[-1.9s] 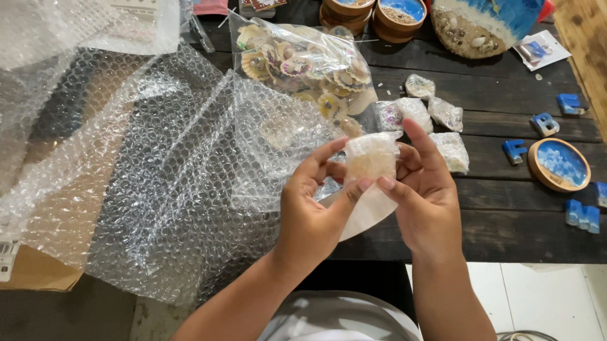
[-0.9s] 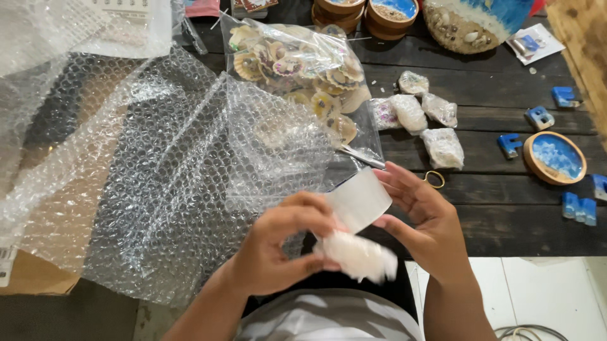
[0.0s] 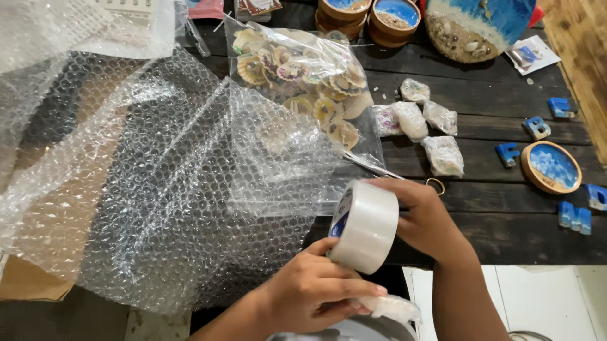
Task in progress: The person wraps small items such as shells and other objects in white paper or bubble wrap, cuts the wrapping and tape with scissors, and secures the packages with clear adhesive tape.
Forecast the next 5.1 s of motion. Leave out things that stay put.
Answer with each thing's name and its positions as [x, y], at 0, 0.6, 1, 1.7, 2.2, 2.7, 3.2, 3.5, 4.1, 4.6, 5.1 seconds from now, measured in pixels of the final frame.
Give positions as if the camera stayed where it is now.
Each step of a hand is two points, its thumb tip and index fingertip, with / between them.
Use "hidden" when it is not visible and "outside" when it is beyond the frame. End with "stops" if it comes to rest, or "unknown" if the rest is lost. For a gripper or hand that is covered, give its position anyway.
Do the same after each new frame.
small bubble-wrapped shell package: [389, 308] [402, 309] [380, 285] [293, 192] [357, 172] [326, 172] [284, 163] [287, 159] [332, 177] [238, 143] [321, 166]
roll of clear adhesive tape: [364, 226] [354, 224] [350, 221] [346, 210] [347, 232] [334, 237] [323, 266] [333, 268] [327, 259] [345, 217] [326, 222]
left hand: [363, 304]/[381, 292] [364, 306]/[384, 296] [345, 282]/[357, 275] [290, 214]/[271, 191] [339, 189]/[335, 167] [313, 187]/[301, 156] [274, 186]/[271, 165] [279, 184]/[264, 149] [319, 196]/[307, 171] [250, 172]/[196, 158] [309, 184]/[296, 160]
right hand: [372, 209]/[364, 186] [374, 237]/[356, 229] [369, 208]/[363, 191] [367, 214]/[376, 207] [361, 236]/[359, 204] [372, 240]/[354, 228] [387, 288]/[367, 279] [390, 309]/[359, 281] [350, 284]/[335, 264] [367, 246]/[361, 218] [395, 239]/[398, 265]

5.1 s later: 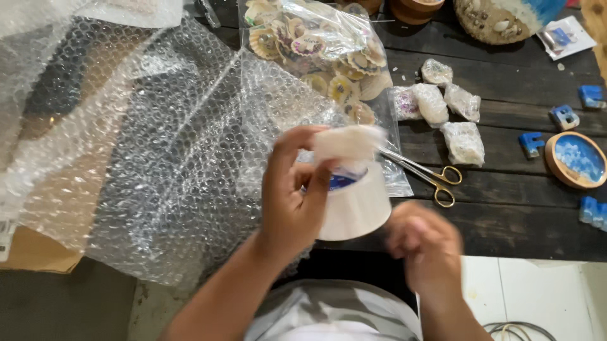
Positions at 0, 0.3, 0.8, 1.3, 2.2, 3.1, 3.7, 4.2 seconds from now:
small bubble-wrapped shell package: [347, 144] [394, 161] [410, 158] [425, 161] [432, 162] stops
roll of clear adhesive tape: [351, 202] [357, 217] [362, 215] [374, 216] [382, 218] stops
left hand: [333, 162]/[323, 136] [369, 172]/[375, 143] [378, 164]/[397, 140] [398, 165]/[417, 142] [403, 168]/[423, 144] [405, 172]/[427, 147] [403, 173]/[426, 150] [400, 169]/[423, 147]
right hand: [414, 220]/[414, 246] [384, 210]/[382, 200] [381, 204]/[366, 199] [399, 213]/[379, 204] [401, 224]/[384, 205] [403, 225]/[396, 230] [402, 238]/[387, 199] [398, 241]/[389, 200]

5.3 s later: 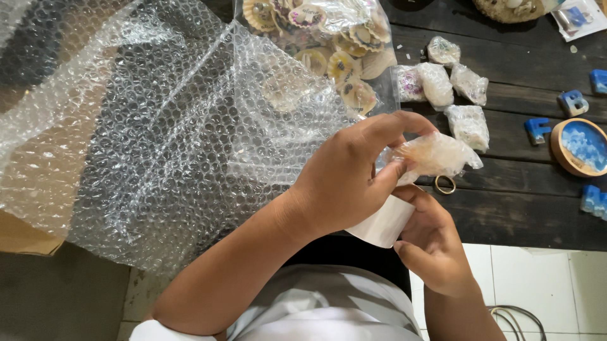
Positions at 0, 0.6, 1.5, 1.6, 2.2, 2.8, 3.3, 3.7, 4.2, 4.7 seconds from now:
small bubble-wrapped shell package: [438, 155] [437, 159] [440, 165] [441, 167] stops
roll of clear adhesive tape: [378, 216] [379, 217] [378, 221] [379, 223] stops
left hand: [402, 160]/[427, 134] [402, 163]/[428, 137] [400, 170]/[428, 144] [402, 171]/[428, 147] stops
right hand: [395, 240]/[385, 195] [395, 235]/[386, 195] [400, 232]/[383, 198] [400, 231]/[381, 201] [405, 231]/[390, 207] [408, 225]/[389, 211] [413, 222]/[390, 206] [410, 218]/[387, 207] [416, 219]/[390, 212] [415, 218]/[393, 211]

